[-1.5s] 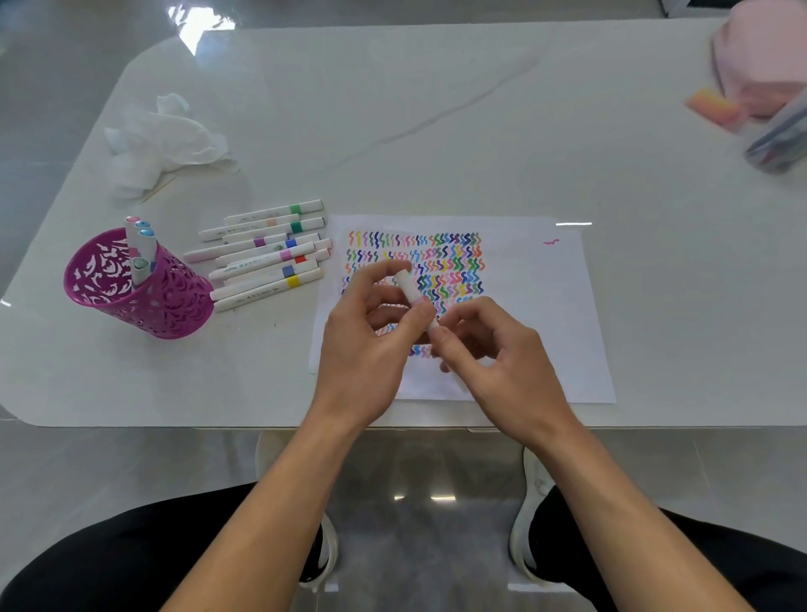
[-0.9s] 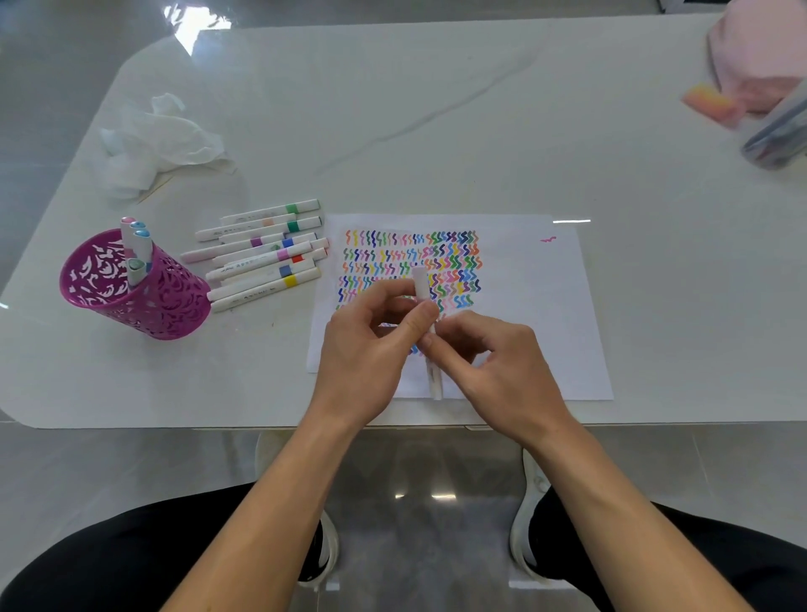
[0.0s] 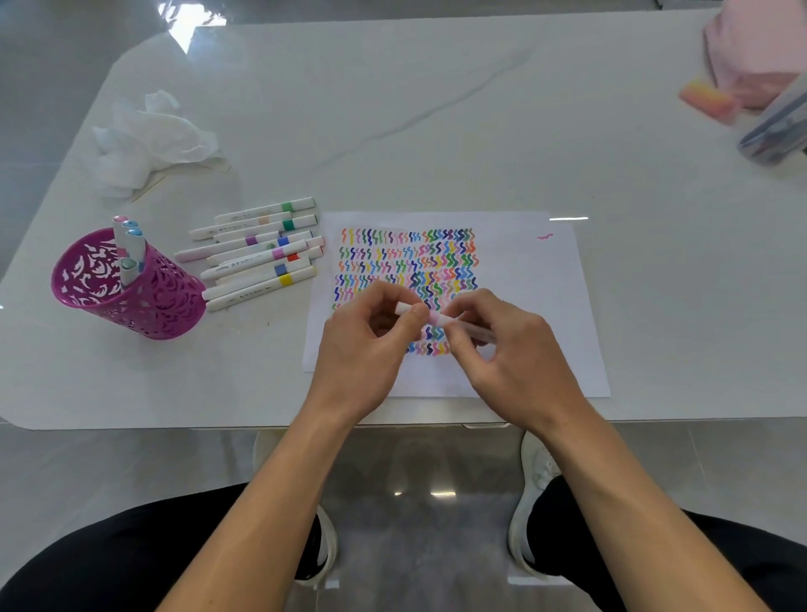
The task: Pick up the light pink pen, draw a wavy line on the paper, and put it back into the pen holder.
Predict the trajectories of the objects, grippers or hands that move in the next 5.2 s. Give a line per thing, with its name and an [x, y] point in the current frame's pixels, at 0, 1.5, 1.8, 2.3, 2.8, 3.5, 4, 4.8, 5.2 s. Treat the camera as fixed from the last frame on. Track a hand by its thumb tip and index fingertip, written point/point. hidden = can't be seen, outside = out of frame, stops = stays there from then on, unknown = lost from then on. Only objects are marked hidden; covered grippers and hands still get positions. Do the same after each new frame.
light pink marker pen: [454, 324] [456, 349] [477, 337] [508, 308] [522, 315] [522, 318] [533, 320] [520, 300] [498, 306]
left hand: [420, 306]/[420, 307] [421, 319]/[430, 321] [406, 302]/[412, 305] [413, 320]/[410, 310] [413, 316]/[411, 308] [413, 316]/[409, 309] [410, 326]/[407, 312] [424, 323]/[430, 307] [430, 329]/[443, 318]
right hand: [442, 322]/[447, 317] [428, 340]/[459, 359] [442, 326]/[464, 325] [475, 295]/[478, 286] [481, 292]/[507, 303] [483, 299]/[510, 313] [494, 296]/[513, 296] [502, 294]/[486, 300] [484, 302]/[484, 306]

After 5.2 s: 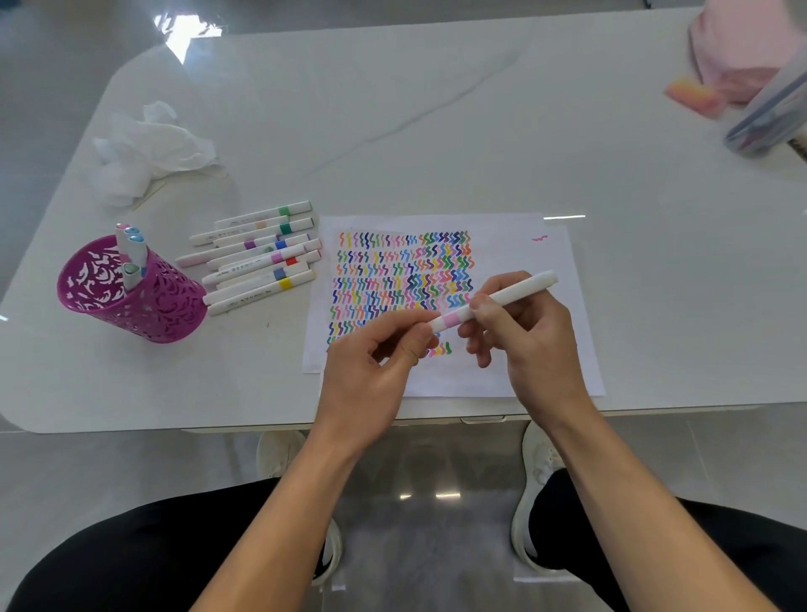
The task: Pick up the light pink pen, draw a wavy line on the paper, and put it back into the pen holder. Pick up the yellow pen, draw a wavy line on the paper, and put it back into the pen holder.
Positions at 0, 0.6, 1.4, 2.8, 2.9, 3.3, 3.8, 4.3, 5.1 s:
light pink marker pen: [490, 302] [474, 320] [271, 267] [130, 278] stops
yellow marker pen: [261, 293] [261, 293] [261, 293] [261, 293] [261, 293] [261, 293] [261, 290] [273, 303] [405, 320]
left hand: [424, 325]/[437, 313] [416, 338]/[429, 329] [211, 247]/[224, 246] [124, 265]/[117, 255] [125, 269]/[103, 250] [242, 279]/[247, 256] [286, 302]/[282, 278] [291, 299]/[289, 287] [391, 300]/[384, 278]
right hand: [476, 298]/[477, 302] [460, 316]/[458, 325] [483, 291]/[476, 296] [465, 302]/[462, 305] [465, 302]/[462, 304] [467, 302]/[464, 305] [483, 297]/[476, 297] [476, 299]/[471, 301] [432, 315]/[441, 299]

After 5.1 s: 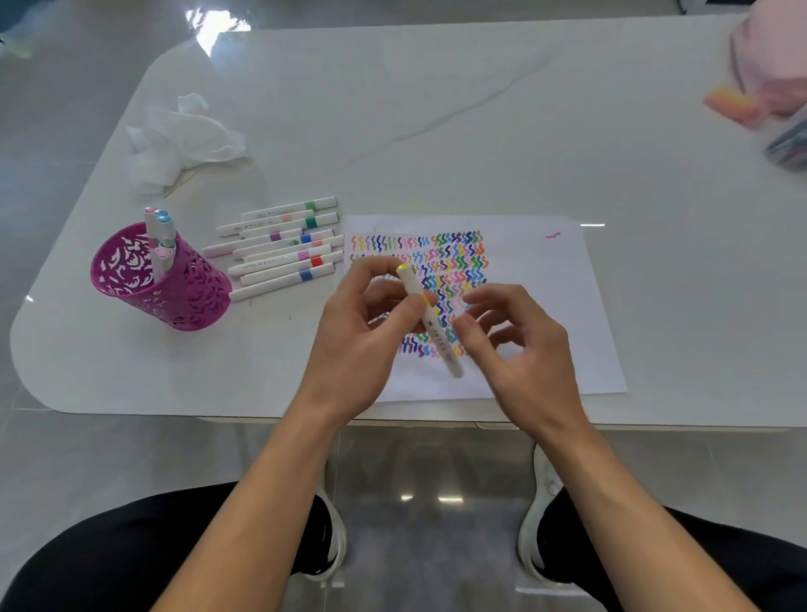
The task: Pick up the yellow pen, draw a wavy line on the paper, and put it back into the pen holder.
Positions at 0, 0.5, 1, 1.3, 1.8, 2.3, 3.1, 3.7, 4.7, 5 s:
yellow marker pen: [431, 321] [440, 334] [471, 324] [478, 336] [478, 353] [479, 360] [509, 329] [516, 320] [505, 335] [508, 338]
left hand: [418, 300]/[412, 277] [440, 306]/[436, 297] [445, 321]/[440, 319] [454, 332]/[461, 331] [445, 339]/[459, 347] [447, 337]/[458, 347] [421, 310]/[425, 313] [429, 338]/[429, 323] stops
right hand: [459, 316]/[467, 301] [444, 327]/[457, 297] [464, 336]/[468, 317] [464, 342]/[469, 329] [455, 352]/[463, 353] [447, 358]/[470, 366] [493, 323]/[497, 307] [497, 289]/[475, 308] [473, 320]/[500, 329] [476, 324]/[501, 331]

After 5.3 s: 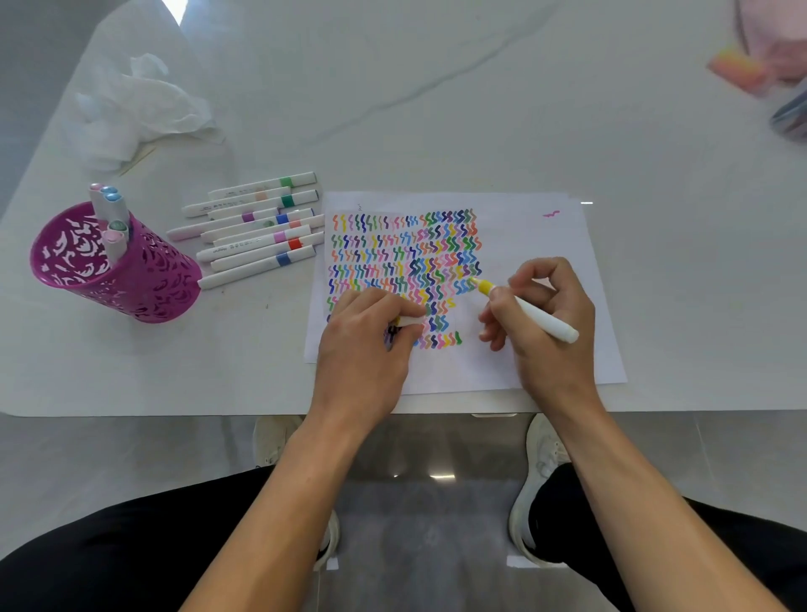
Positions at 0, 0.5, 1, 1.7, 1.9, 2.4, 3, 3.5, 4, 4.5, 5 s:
yellow marker pen: [527, 310] [541, 287] [524, 298] [495, 300] [493, 303] [496, 301] [306, 260] [118, 242] [51, 238] [96, 255] [115, 239]
left hand: [419, 325]/[419, 313] [427, 309]/[428, 290] [442, 318]/[451, 303] [421, 316]/[438, 311] [421, 314]/[437, 312] [426, 310]/[446, 319] [286, 229]/[277, 225] [103, 223]/[93, 182] [0, 224]/[3, 188] [96, 251]/[65, 205] [124, 260]/[106, 219]
right hand: [498, 289]/[513, 286] [522, 268]/[506, 270] [494, 283]/[493, 295] [472, 287]/[476, 306] [468, 289]/[476, 311] [468, 292]/[469, 311] [495, 269]/[481, 296] [489, 277]/[475, 293] stops

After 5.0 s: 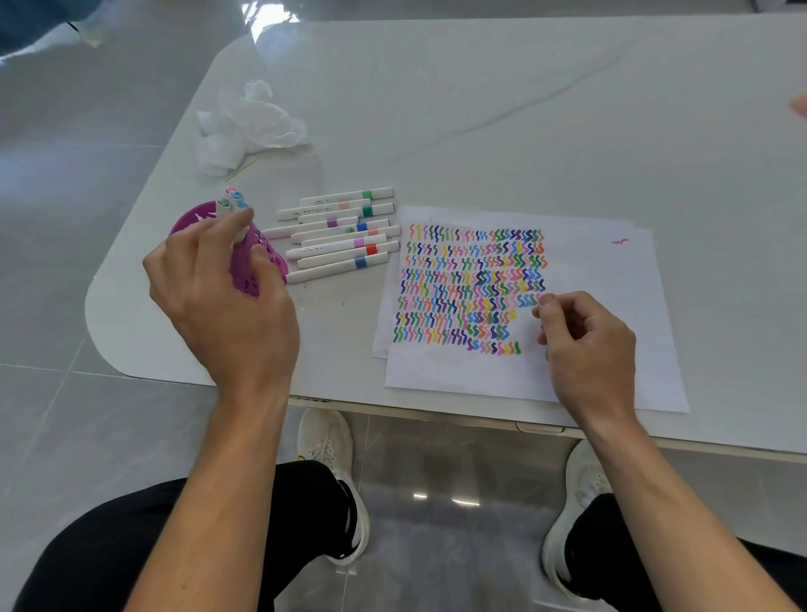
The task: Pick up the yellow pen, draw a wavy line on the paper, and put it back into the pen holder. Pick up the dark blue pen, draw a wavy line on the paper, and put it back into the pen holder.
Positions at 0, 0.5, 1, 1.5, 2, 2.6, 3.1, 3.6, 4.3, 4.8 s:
dark blue marker pen: [338, 268] [338, 268] [340, 285] [339, 298] [426, 285] [519, 336] [520, 345] [562, 345] [563, 318] [574, 335]
left hand: [251, 250]/[241, 215] [365, 283]/[361, 246] [375, 284]/[372, 265] [374, 291]/[378, 274] [427, 257]/[428, 212] [490, 324]/[484, 321] [486, 327]/[503, 326] [487, 326]/[502, 323] [478, 329]/[484, 320] [479, 328]/[484, 322]
right hand: [548, 296]/[536, 312] [562, 294]/[549, 309] [559, 297]/[546, 311] [556, 304]/[542, 314] [526, 305]/[522, 315] [494, 337]/[501, 324] [493, 342]/[502, 345] [513, 326]/[560, 356] [536, 314]/[550, 290] [541, 320]/[558, 322]

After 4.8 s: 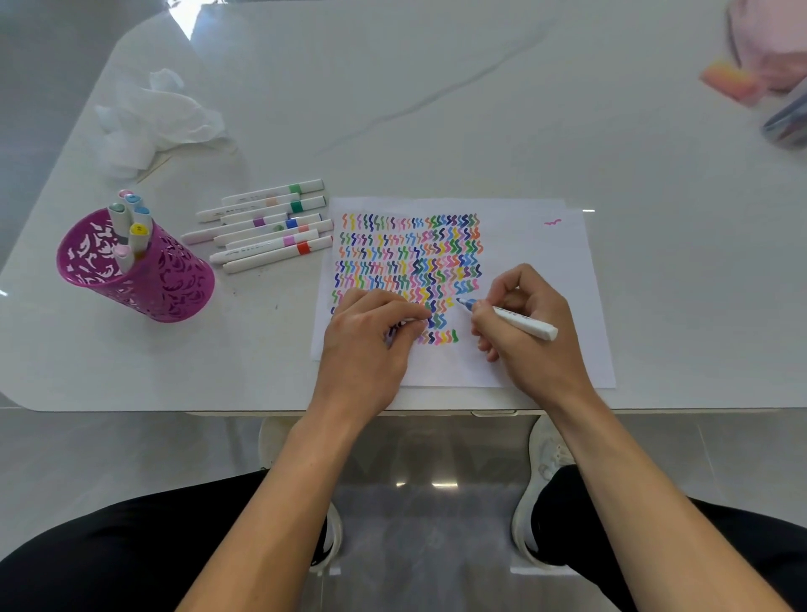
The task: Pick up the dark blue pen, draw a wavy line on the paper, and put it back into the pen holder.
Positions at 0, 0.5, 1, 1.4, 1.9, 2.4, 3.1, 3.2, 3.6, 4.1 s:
dark blue marker pen: [511, 318] [506, 317] [510, 320] [523, 320] [527, 294] [509, 291] [489, 294] [489, 293] [488, 302] [466, 284]
left hand: [418, 320]/[423, 313] [418, 321]/[423, 313] [416, 321]/[422, 312] [417, 321]/[422, 313] [425, 316]/[417, 301] [417, 303]/[420, 287] [428, 310]/[438, 294] [429, 311]/[441, 298] [427, 320]/[441, 314] [415, 290]/[423, 280]
right hand: [477, 306]/[494, 307] [471, 301]/[493, 308] [474, 305]/[499, 315] [487, 296]/[510, 308] [488, 288]/[489, 278] [489, 279]/[479, 283] [472, 285]/[463, 297] [472, 285]/[461, 297] [468, 297]/[456, 307] [472, 284]/[462, 287]

